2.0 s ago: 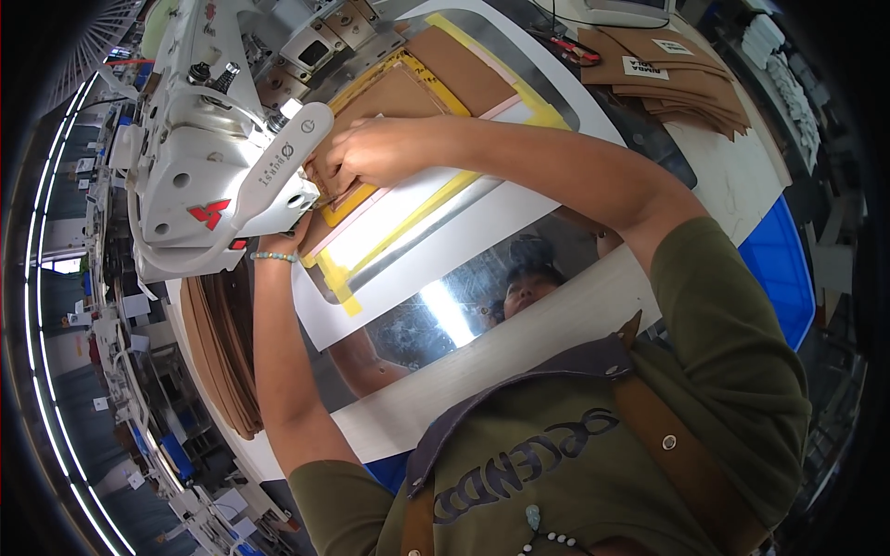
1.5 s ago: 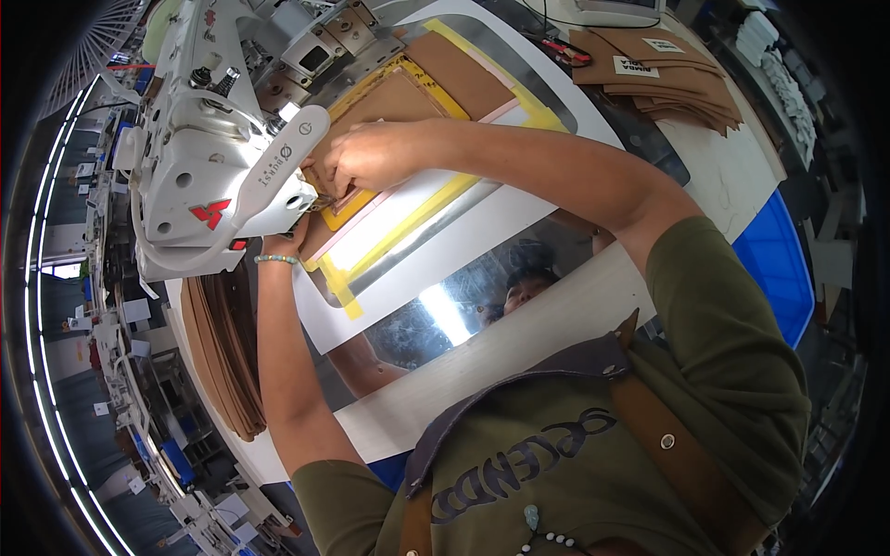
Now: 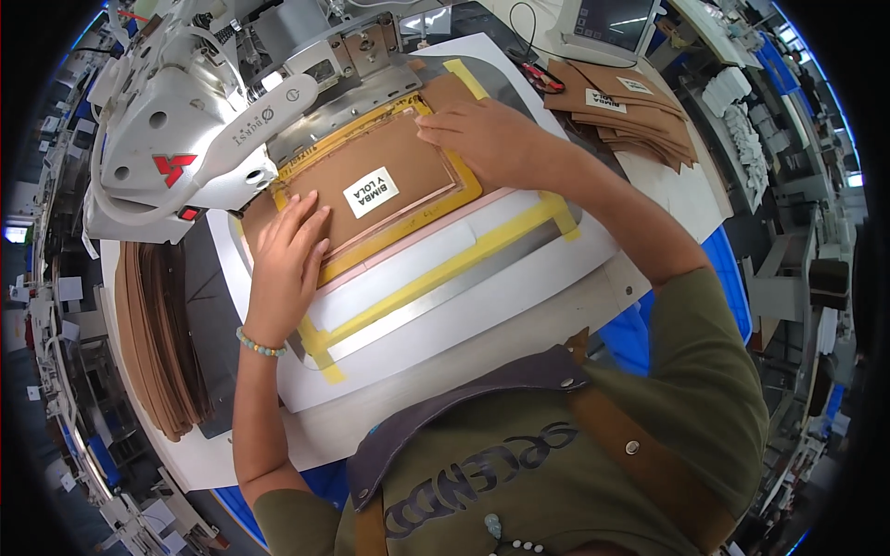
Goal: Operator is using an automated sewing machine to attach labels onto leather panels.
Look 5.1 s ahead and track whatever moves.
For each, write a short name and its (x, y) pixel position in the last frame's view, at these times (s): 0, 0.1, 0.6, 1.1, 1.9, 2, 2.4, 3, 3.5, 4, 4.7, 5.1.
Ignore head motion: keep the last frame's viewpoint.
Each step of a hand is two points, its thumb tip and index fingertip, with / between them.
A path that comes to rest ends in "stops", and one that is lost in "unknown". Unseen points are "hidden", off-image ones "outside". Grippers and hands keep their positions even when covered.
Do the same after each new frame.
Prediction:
brown leather panel with white label: (370, 186) (368, 187) (370, 188) (375, 188) (347, 197) (343, 198) (321, 212) (295, 230) (283, 240) (282, 239) (278, 227) (268, 206)
left hand: (318, 244)/(324, 210) (324, 235)/(329, 197) (333, 231)/(329, 191) (341, 230)/(333, 190) (356, 221)/(344, 186) (354, 222)/(342, 187) (354, 225)/(341, 190) (327, 223)/(317, 194) (295, 273)/(294, 241) (308, 283)/(318, 249) (299, 267)/(314, 238) (292, 238)/(301, 212)
right hand: (460, 152)/(423, 135) (459, 150)/(415, 131) (437, 149)/(405, 134) (435, 148)/(414, 136) (413, 159)/(390, 147) (409, 161)/(385, 150) (382, 177)/(365, 168) (429, 177)/(404, 169) (416, 188)/(395, 181) (380, 178)/(365, 179) (383, 174)/(367, 173) (380, 170)/(367, 167)

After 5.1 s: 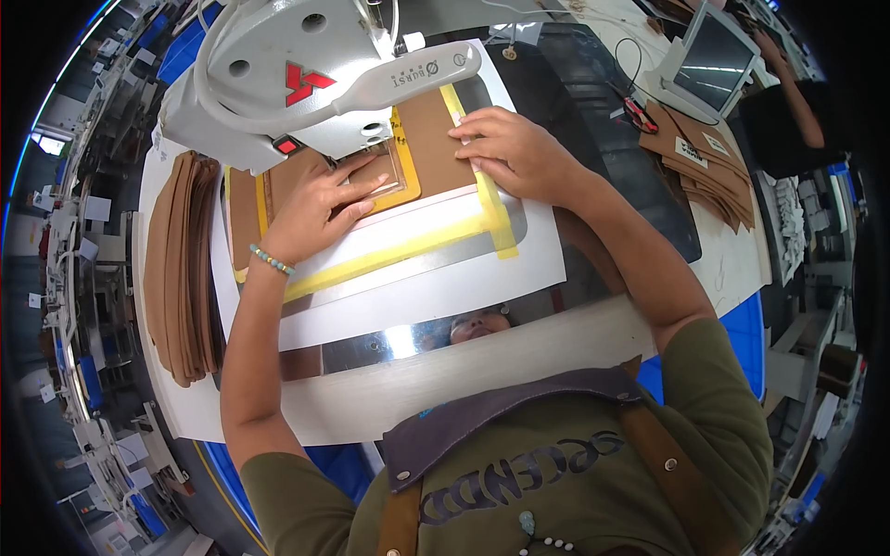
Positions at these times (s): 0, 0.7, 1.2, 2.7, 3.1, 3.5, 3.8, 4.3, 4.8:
brown leather panel with white label: (338, 170) (330, 161) (320, 164) (293, 204) (226, 261) (253, 482) (266, 483) stops
left hand: (366, 206)/(381, 182) (317, 182)/(323, 161) (241, 208)/(231, 191) (234, 252)/(209, 204) (141, 315)/(116, 294) (259, 524)/(237, 523) (294, 527)/(288, 537) (293, 442)/(261, 439) (307, 272)/(297, 250)
right hand: (476, 162)/(463, 155) (470, 169)/(456, 164) (486, 156)/(469, 151) (446, 222)/(426, 206) (460, 218)/(438, 204) (462, 203)/(435, 189) (461, 202)/(433, 187) (463, 211)/(433, 196) (450, 225)/(425, 209)

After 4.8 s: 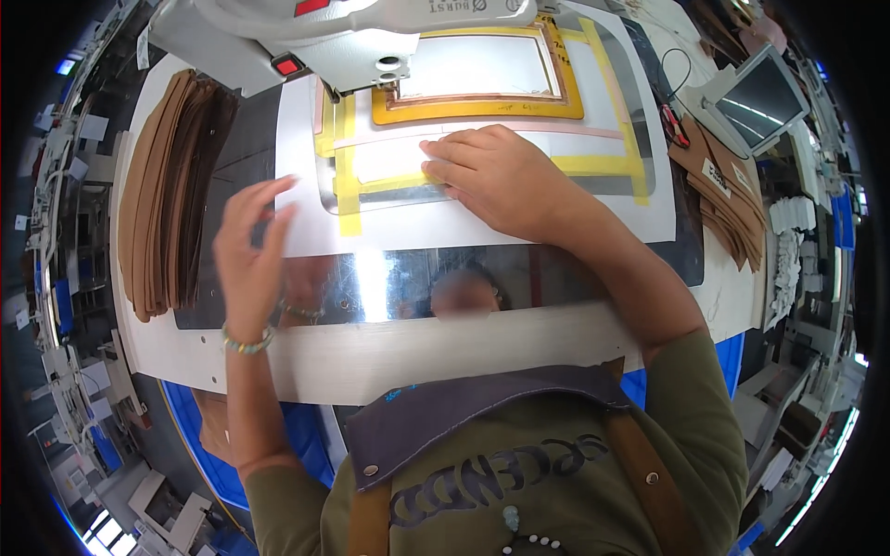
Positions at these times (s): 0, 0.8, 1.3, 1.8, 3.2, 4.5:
left hand: (289, 211)/(284, 186) (391, 152)/(388, 154) (372, 147)/(370, 124) (390, 170)/(373, 125) (383, 161)/(372, 116) (374, 126)/(362, 111)
right hand: (454, 187)/(431, 165) (425, 150)/(418, 132) (492, 51)/(488, 47) (445, 97)/(438, 92) (540, 94)/(535, 99) (501, 72)/(480, 71)

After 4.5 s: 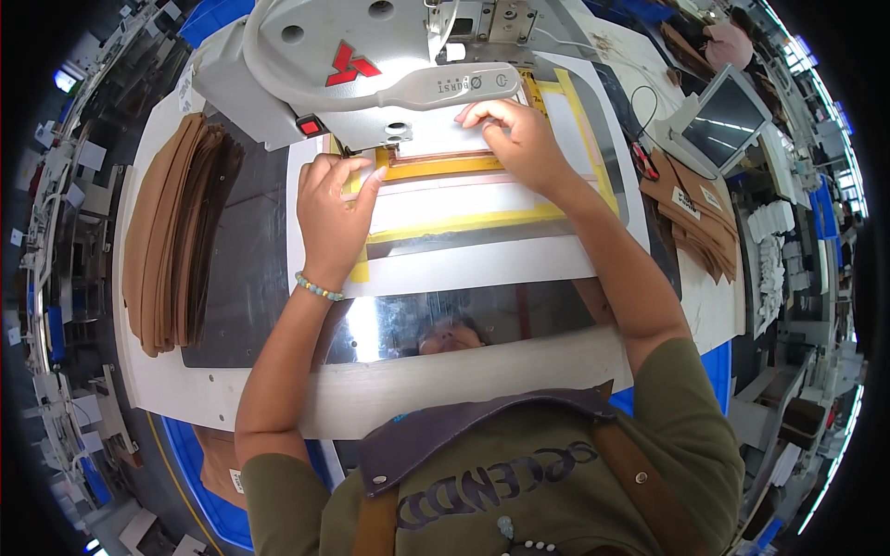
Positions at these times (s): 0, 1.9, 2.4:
left hand: (376, 180)/(363, 166) (166, 220)/(150, 208) (159, 218)/(152, 207)
right hand: (488, 128)/(469, 128) (398, 142)/(395, 137) (439, 140)/(437, 136)

